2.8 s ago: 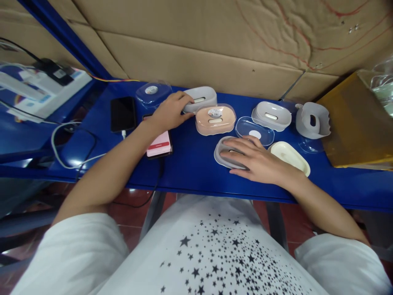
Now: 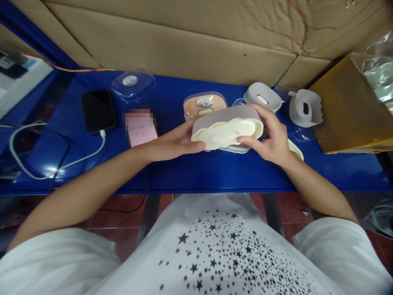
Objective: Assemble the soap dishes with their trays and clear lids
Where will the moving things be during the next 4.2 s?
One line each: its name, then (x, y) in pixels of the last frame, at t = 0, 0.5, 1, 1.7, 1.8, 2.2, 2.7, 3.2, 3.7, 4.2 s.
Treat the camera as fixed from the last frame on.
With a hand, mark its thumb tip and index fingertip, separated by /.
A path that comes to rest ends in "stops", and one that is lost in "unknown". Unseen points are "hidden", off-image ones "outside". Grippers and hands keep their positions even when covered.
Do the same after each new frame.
grey soap dish: (226, 120) (225, 151) (222, 137) (222, 131) (222, 133) (221, 134) (218, 137) (207, 121) (204, 108) (204, 108)
grey soap dish: (236, 149) (236, 149) (236, 149) (236, 149) (236, 149) (236, 149) (236, 149) (228, 152) (209, 139) (206, 134)
clear lid with sticker: (239, 103) (247, 114) (262, 92) (225, 126) (225, 128) (223, 129) (220, 131) (207, 114) (204, 102) (204, 102)
clear lid with sticker: (133, 84) (133, 84) (133, 84) (133, 84) (133, 84) (133, 84) (133, 84) (133, 84) (139, 88) (142, 90)
left hand: (209, 150)/(218, 122) (211, 170)/(222, 133) (216, 161)/(218, 110) (215, 153)/(219, 121) (214, 152)/(218, 122) (216, 156)/(216, 122) (209, 160)/(206, 120) (200, 139)/(196, 109) (166, 96)/(159, 76) (157, 99)/(138, 81)
right hand: (238, 144)/(244, 107) (262, 134)/(250, 122) (285, 101)/(277, 100) (251, 114)/(239, 111) (248, 117)/(236, 112) (241, 130)/(233, 105) (263, 163)/(250, 140) (238, 167)/(227, 162) (222, 153)/(215, 151) (256, 116)/(257, 103)

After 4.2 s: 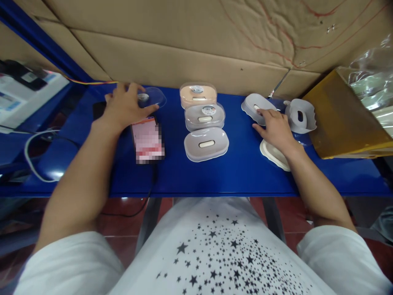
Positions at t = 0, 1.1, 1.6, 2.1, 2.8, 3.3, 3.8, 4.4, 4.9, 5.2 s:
grey soap dish: (259, 108) (249, 116) (245, 161) (234, 165) (231, 165) (277, 164) (274, 166) (227, 171) (225, 172) (230, 178)
clear lid with sticker: (148, 100) (219, 175) (207, 135) (204, 133) (210, 136) (211, 139) (212, 141) (228, 170) (225, 170) (230, 175)
cream oval tray: (276, 156) (276, 156) (276, 156) (280, 153) (277, 169) (265, 176) hidden hidden hidden hidden
left hand: (162, 108)/(145, 91) (216, 192)/(225, 167) (213, 154)/(210, 124) (209, 144)/(204, 120) (212, 152)/(211, 127) (212, 153)/(212, 128) (215, 156)/(212, 131) (233, 194)/(230, 163) (223, 196)/(226, 164) (219, 196)/(229, 176)
right hand: (254, 123)/(255, 111) (256, 127)/(250, 121) (254, 179)/(248, 169) (277, 161)/(275, 148) (246, 181)/(239, 167) (280, 187)/(282, 175) (275, 188)/(278, 174) (249, 190)/(259, 169) (242, 183)/(239, 158) (248, 182)/(247, 151)

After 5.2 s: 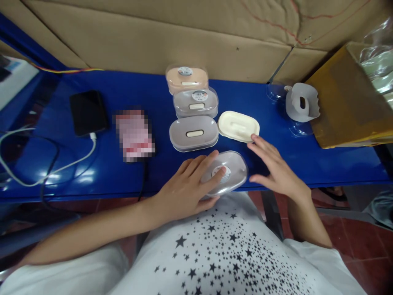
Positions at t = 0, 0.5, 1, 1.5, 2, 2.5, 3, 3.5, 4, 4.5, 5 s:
grey soap dish: (194, 134) (194, 134) (204, 132) (217, 134) (241, 126) (257, 123) (253, 124) (240, 159) (243, 161) (238, 165) (236, 172)
grey soap dish: (225, 174) (250, 142) (249, 94) stops
clear lid with sticker: (225, 171) (250, 138) (251, 88) stops
clear lid with sticker: (300, 128) (300, 128) (300, 128) (300, 128) (302, 137) (302, 141) (315, 144) (315, 144) (315, 144) (315, 144) (263, 167)
cream oval tray: (239, 126) (286, 141) (260, 142) (251, 128) (251, 128) (247, 142) (241, 160) (235, 180) (231, 183) hidden hidden
cream oval tray: hidden hidden hidden (220, 151) (220, 151) (220, 151) (205, 139) (196, 135) stops
left hand: (216, 192)/(225, 171) (238, 149)/(250, 134) (214, 137)/(219, 123) (213, 146)/(215, 142) (234, 140)/(237, 138) (250, 134)/(256, 128) (205, 151)/(207, 147) (220, 177)/(227, 154) (232, 185)/(231, 164) (231, 187)/(231, 176) (222, 191)/(221, 160)
right hand: (246, 177)/(244, 144) (286, 166)/(289, 150) (270, 164)/(266, 150) (275, 146)/(280, 126) (294, 159)/(306, 143) (291, 156)/(300, 148) (269, 149)/(271, 128) (258, 175)/(255, 160) (264, 169)/(258, 149) (261, 174)/(262, 153) (265, 186)/(267, 161)

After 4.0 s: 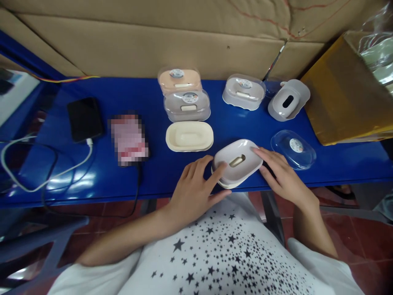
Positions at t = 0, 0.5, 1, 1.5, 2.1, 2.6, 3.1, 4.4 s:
grey soap dish: (237, 161) (232, 166) (229, 173) (226, 175) (232, 171) (237, 118) stops
grey soap dish: (289, 101) (289, 101) (289, 101) (289, 101) (289, 101) (290, 95) hidden (210, 160)
clear lid with sticker: (294, 149) (294, 149) (257, 168) (226, 172) (233, 168) (239, 111) stops
cream oval tray: (190, 136) (190, 136) (190, 136) (190, 136) (190, 136) (214, 155) (213, 165) hidden
left hand: (227, 187)/(224, 165) (226, 189)/(226, 177) (217, 193)/(213, 161) (219, 195)/(217, 156) (212, 186)/(220, 161) (210, 185)/(216, 176) (207, 180)/(212, 183) (208, 182)/(202, 147)
right hand: (260, 169)/(252, 149) (257, 175)/(256, 153) (261, 187)/(261, 161) (240, 194)/(231, 172) (244, 187)/(240, 165) (268, 118)/(269, 96) unknown

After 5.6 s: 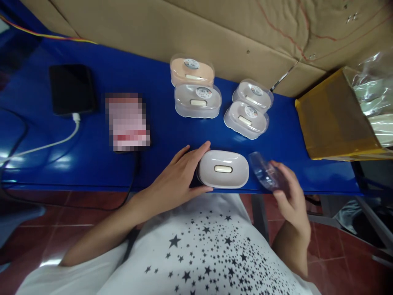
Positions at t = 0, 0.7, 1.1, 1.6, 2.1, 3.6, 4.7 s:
grey soap dish: (246, 121) (246, 121) (246, 121) (246, 121) (246, 121) (246, 121) (251, 112)
grey soap dish: (223, 169) (219, 171) (221, 170) (224, 169) (290, 156) (295, 124) (295, 124)
clear lid with sticker: (248, 115) (248, 115) (248, 115) (248, 115) (248, 115) (244, 113) (239, 125)
clear lid with sticker: (266, 172) (223, 168) (223, 168) (226, 166) (293, 152) (297, 120) (297, 120)
left hand: (213, 188)/(210, 141) (216, 192)/(215, 148) (215, 194)/(218, 150) (212, 187)/(230, 165) (157, 141)/(168, 111) (187, 110)/(189, 101) (188, 110)/(190, 114)
right hand: (270, 188)/(276, 165) (226, 191)/(225, 170) (224, 195)/(236, 168) (227, 188)/(231, 159) (288, 168)/(300, 149) (248, 129)/(243, 123) (251, 122)/(249, 111)

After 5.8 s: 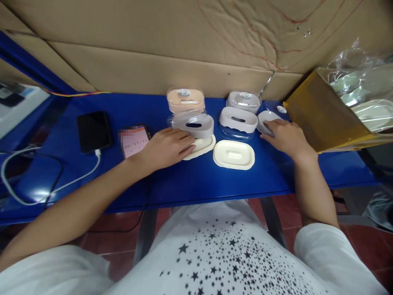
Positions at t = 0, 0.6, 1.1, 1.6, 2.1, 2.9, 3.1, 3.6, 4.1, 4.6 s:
grey soap dish: (193, 125) (193, 125) (193, 125) (193, 125) (193, 125) (193, 125) (193, 125) (201, 131) (197, 130) (198, 125)
grey soap dish: (238, 120) (238, 120) (238, 120) (238, 120) (238, 120) (238, 120) (238, 120) (237, 118) (261, 103) (262, 112)
grey soap dish: (243, 102) (243, 102) (243, 102) (243, 102) (241, 107) (264, 98) (262, 106) (246, 105) stops
grey soap dish: (270, 123) (279, 110) (290, 135) stops
peach soap dish: (186, 101) (186, 101) (186, 101) (186, 101) (184, 105) (192, 104) (196, 106) (187, 104) stops
clear lid with sticker: (187, 118) (187, 118) (187, 118) (187, 118) (187, 118) (187, 118) (187, 118) (194, 123) (185, 121) (185, 121)
clear lid with sticker: (244, 98) (244, 98) (243, 99) (255, 101) (257, 106) (260, 111) hidden hidden hidden hidden
clear lid with sticker: (185, 93) (185, 93) (181, 95) (155, 101) (153, 103) (149, 108) stops
cream oval tray: (234, 155) (234, 155) (234, 155) (234, 155) (234, 155) (234, 155) (234, 155) (234, 155) (234, 155) (231, 168)
cream oval tray: (199, 147) (191, 151) (191, 151) (191, 151) (191, 151) (191, 151) (191, 151) (191, 151) (191, 151) (197, 150)
left hand: (193, 145)/(189, 146) (176, 108)/(179, 105) (182, 105)/(179, 94) (168, 107)/(170, 102) (185, 114)/(187, 108) (188, 108)/(192, 105) (195, 117)/(199, 109) (197, 133)/(197, 129) (193, 142)/(193, 148) (191, 151)/(195, 139)
right hand: (261, 132)/(262, 126) (275, 120)/(275, 114) (249, 110)/(247, 91) (249, 104)/(241, 103) (238, 114)/(237, 112) (265, 101)/(261, 100) (262, 106)/(256, 99) (240, 133)/(231, 120) (257, 117)/(243, 106) (219, 162)/(202, 148)

